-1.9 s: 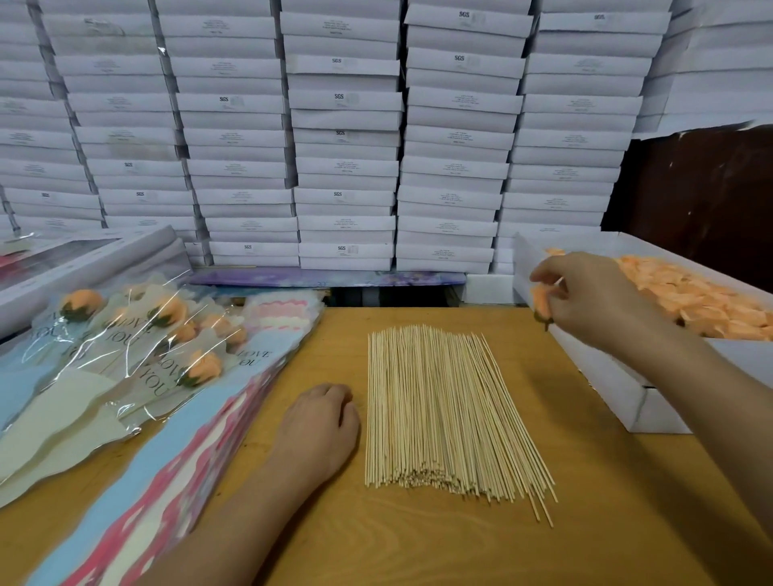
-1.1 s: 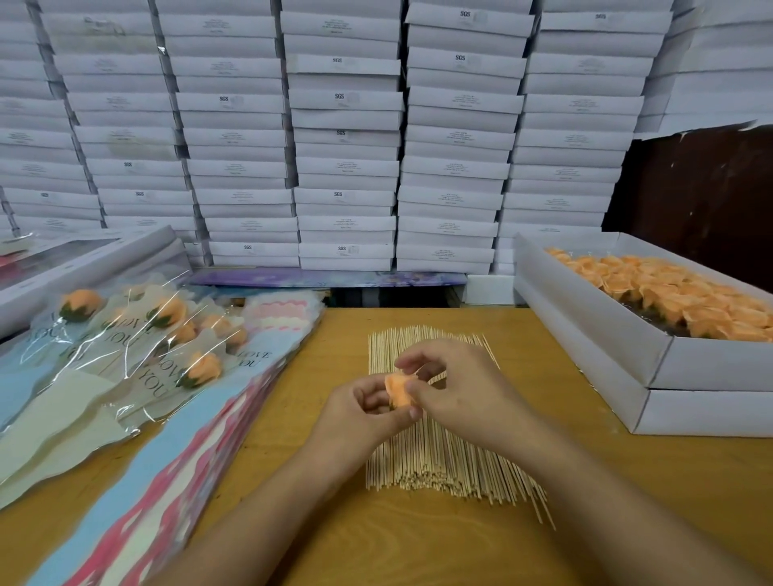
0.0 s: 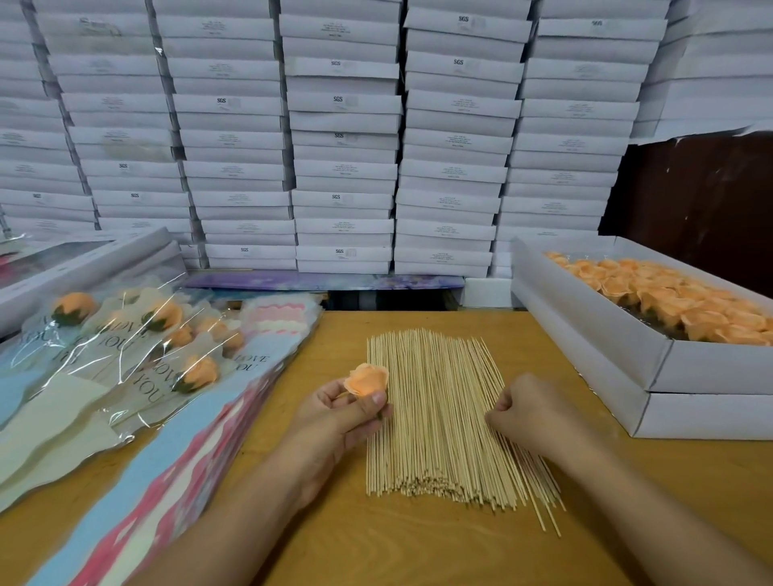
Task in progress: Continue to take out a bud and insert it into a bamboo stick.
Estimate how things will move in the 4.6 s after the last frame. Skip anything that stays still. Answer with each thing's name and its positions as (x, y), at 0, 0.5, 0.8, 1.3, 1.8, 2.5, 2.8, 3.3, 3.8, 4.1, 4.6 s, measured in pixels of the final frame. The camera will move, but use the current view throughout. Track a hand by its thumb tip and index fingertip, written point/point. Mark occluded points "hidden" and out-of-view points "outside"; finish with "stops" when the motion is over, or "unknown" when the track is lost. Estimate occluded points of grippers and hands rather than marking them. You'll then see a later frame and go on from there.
orange rose bud: (366, 381) (367, 382) (366, 382) (365, 381) (359, 379) (343, 370) (344, 371) (344, 370) (344, 370) (344, 369) (328, 362)
thin bamboo stick: hidden hidden hidden (498, 418) (475, 404) (464, 377) (462, 377) (488, 379) (538, 340) (512, 364) (472, 400)
left hand: (384, 400)/(378, 379) (384, 401)/(378, 380) (384, 400)/(376, 381) (382, 397)/(376, 380) (375, 393)/(375, 381) (360, 382)/(366, 375) (362, 385)/(370, 377) (360, 383)/(368, 377) (361, 383)/(367, 376) (360, 379)/(368, 372) (344, 368)/(359, 363)
right hand: (492, 416)/(501, 431) (498, 417)/(513, 418) (490, 419)/(509, 420) (493, 413)/(510, 419) (481, 414)/(490, 430) (487, 414)/(481, 410) (484, 415)/(479, 409) (488, 377)/(471, 362) (508, 339)/(492, 334) (540, 321)/(526, 292) (460, 392)/(442, 394)

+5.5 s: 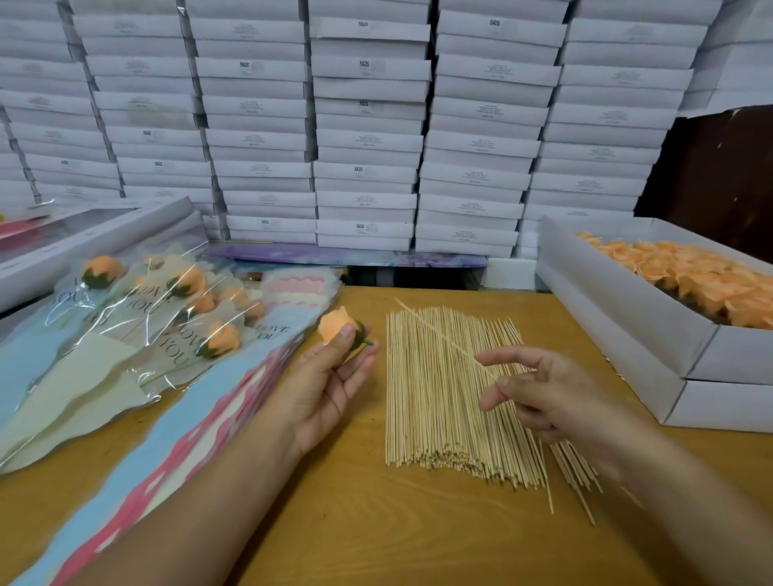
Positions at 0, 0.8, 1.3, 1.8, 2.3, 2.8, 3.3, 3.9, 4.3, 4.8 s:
orange rose bud: (341, 329) (331, 326) (335, 327) (332, 327) (335, 329) (331, 328) (331, 329) (332, 327) (322, 311) (467, 207)
thin bamboo stick: (507, 384) (488, 395) (487, 398) (489, 401) (499, 394) (497, 386) (499, 388) (482, 424) (449, 442) (473, 365)
left hand: (355, 332)/(370, 329) (345, 328)/(358, 326) (350, 332)/(365, 331) (347, 331)/(359, 330) (349, 338)/(358, 332) (345, 332)/(352, 328) (346, 334)/(353, 329) (347, 331)/(360, 330) (326, 318)/(343, 318) (465, 432)/(455, 417)
right hand: (491, 382)/(472, 358) (488, 394)/(459, 377) (484, 396)/(456, 380) (469, 402)/(475, 389) (480, 384)/(477, 397) (480, 387)/(491, 402) (487, 376)/(487, 395) (467, 414)/(470, 441) (471, 478)/(451, 470) (464, 403)/(451, 384)

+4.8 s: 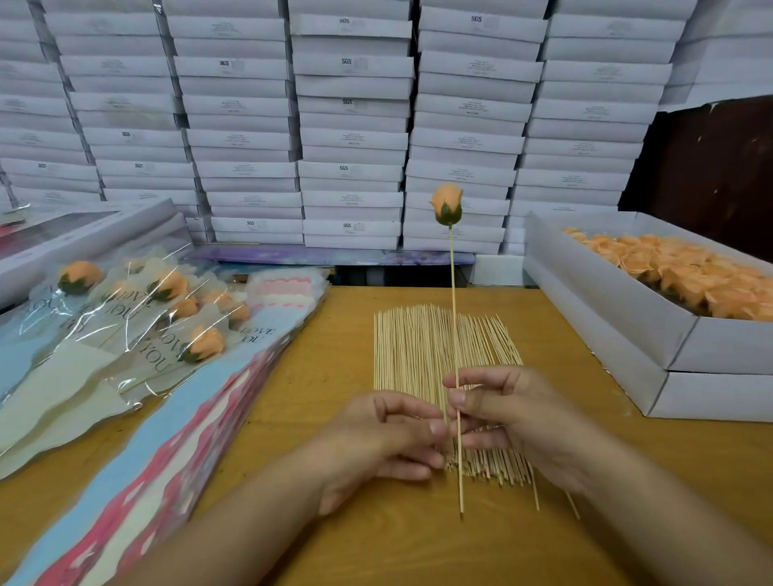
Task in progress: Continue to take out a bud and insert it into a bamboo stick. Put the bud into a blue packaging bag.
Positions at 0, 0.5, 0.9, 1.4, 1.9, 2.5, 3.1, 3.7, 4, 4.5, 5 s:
orange rose bud: (447, 204) (461, 203) (470, 229) (476, 216) (478, 216) (479, 215) (481, 214) (480, 215) (481, 214) (473, 216) (481, 228)
thin bamboo stick: (457, 362) (456, 361) (464, 383) (468, 378) (470, 375) (472, 375) (472, 373) (474, 373) (474, 372) (471, 377) (479, 377)
blue LOVE YOU packaging bag: (172, 417) (172, 417) (172, 417) (256, 335) (254, 334) (256, 341) (262, 357) (240, 413) (237, 416) (274, 438) (404, 485)
left hand: (449, 431)/(440, 416) (465, 468)/(458, 457) (467, 486)/(463, 477) (252, 350)/(234, 355) (216, 374)/(223, 376) (228, 360)/(235, 363) (287, 357)/(250, 382) (258, 370)/(246, 356) (262, 387)/(246, 327) (318, 369)/(312, 364) (439, 420)/(434, 402)
right hand: (447, 401)/(435, 382) (447, 395)/(435, 377) (450, 390)/(445, 378) (460, 391)/(450, 375) (459, 388)/(452, 375) (461, 384)/(453, 371) (462, 381)/(456, 369) (465, 381)/(457, 368) (463, 382)/(456, 367) (459, 387)/(453, 370) (471, 377)/(454, 362)

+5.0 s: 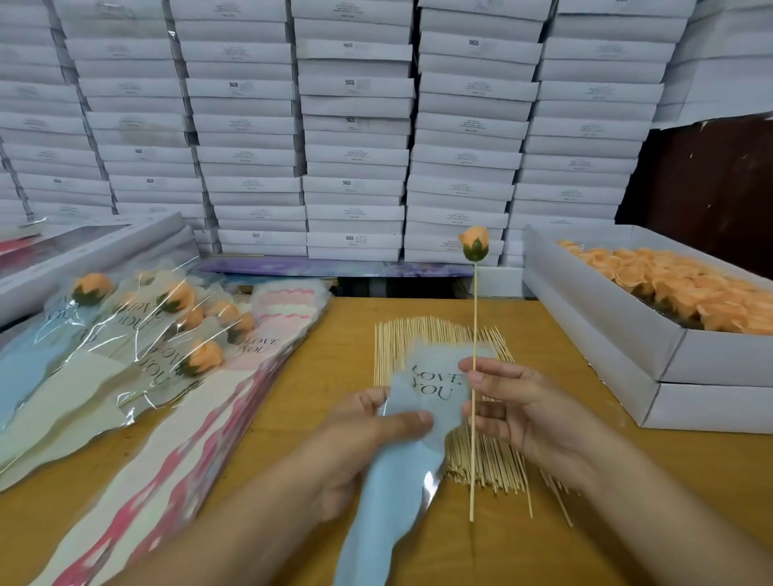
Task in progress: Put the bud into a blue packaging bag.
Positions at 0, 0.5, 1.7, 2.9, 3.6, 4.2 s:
orange rose bud: (475, 244) (405, 260) (481, 185) (452, 192) (438, 212) (453, 215)
thin bamboo stick: (473, 387) (463, 413) (477, 323) (449, 323) (430, 348) (439, 357)
blue LOVE YOU packaging bag: (399, 489) (423, 521) (403, 550) (401, 551) (398, 550) (392, 560)
left hand: (434, 429)/(430, 411) (424, 385)/(427, 397) (433, 439)/(432, 419) (426, 429)/(426, 412) (426, 423)/(422, 406) (433, 447)/(434, 425)
right hand: (465, 387)/(449, 372) (453, 418)/(437, 406) (466, 318)/(462, 308) (438, 327)/(436, 319) (420, 348)/(416, 341) (429, 312)/(427, 315)

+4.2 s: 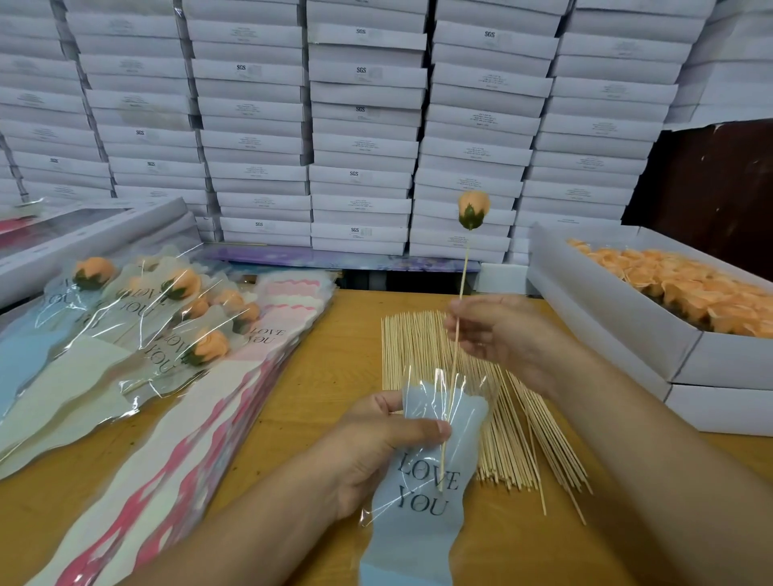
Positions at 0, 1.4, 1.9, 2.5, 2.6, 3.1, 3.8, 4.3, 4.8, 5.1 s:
orange rose bud: (473, 209) (444, 319) (448, 332) (423, 362) (422, 362) (412, 373) (400, 393) (387, 388) (474, 325) (490, 315)
thin bamboo stick: (454, 353) (435, 463) (436, 473) (412, 495) (411, 495) (400, 507) (392, 525) (394, 518) (446, 425) (458, 407)
blue LOVE YOU packaging bag: (408, 556) (404, 558) (405, 557) (393, 548) (391, 547) (386, 554) (384, 556) (389, 546) (422, 480) (431, 451)
left hand: (450, 443)/(449, 421) (445, 428)/(428, 409) (443, 421)/(413, 403) (428, 406)/(422, 402) (427, 408)/(419, 395) (415, 386)/(399, 383) (403, 380)/(404, 361) (388, 371)/(386, 355) (444, 415)/(445, 409) (459, 456)/(453, 443)
right hand: (445, 307)/(442, 310) (431, 357)/(426, 363) (461, 297)/(442, 311) (433, 341)/(418, 338) (425, 352)/(417, 335) (416, 348)/(405, 339) (400, 361)/(401, 326) (380, 452)/(374, 438) (445, 372)/(440, 370) (468, 353)/(465, 356)

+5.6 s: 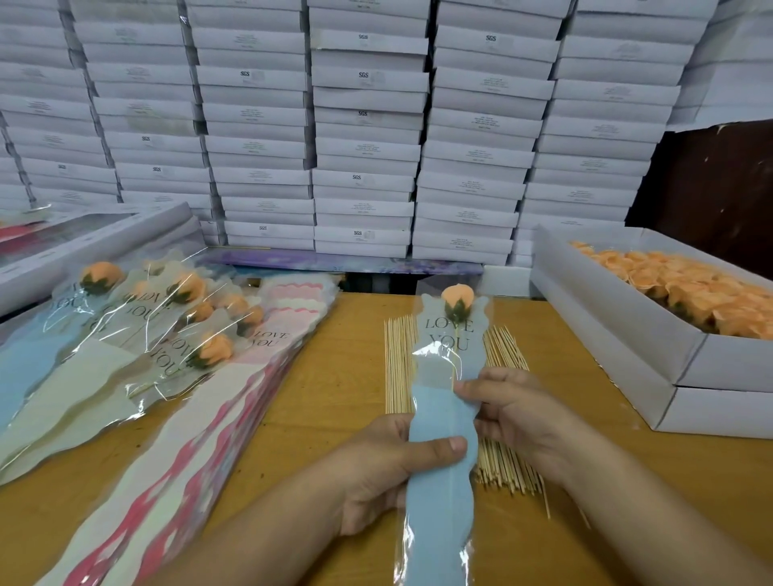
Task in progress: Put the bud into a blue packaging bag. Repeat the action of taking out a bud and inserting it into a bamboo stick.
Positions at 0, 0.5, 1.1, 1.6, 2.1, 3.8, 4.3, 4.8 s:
orange rose bud: (458, 302) (477, 295) (232, 219) (166, 233) (112, 244) stops
thin bamboo stick: (453, 405) (454, 393) (170, 293) (108, 304) (58, 313) (57, 306) stops
blue LOVE YOU packaging bag: (441, 437) (440, 432) (128, 339) (74, 339) (32, 338) (26, 343) stops
left hand: (468, 447)/(469, 440) (445, 457)/(450, 444) (151, 329)/(154, 320) unknown
right hand: (450, 389)/(446, 385) (457, 373)/(453, 373) (470, 370)/(451, 374) (467, 376)/(450, 376) (465, 377)/(450, 378) unknown

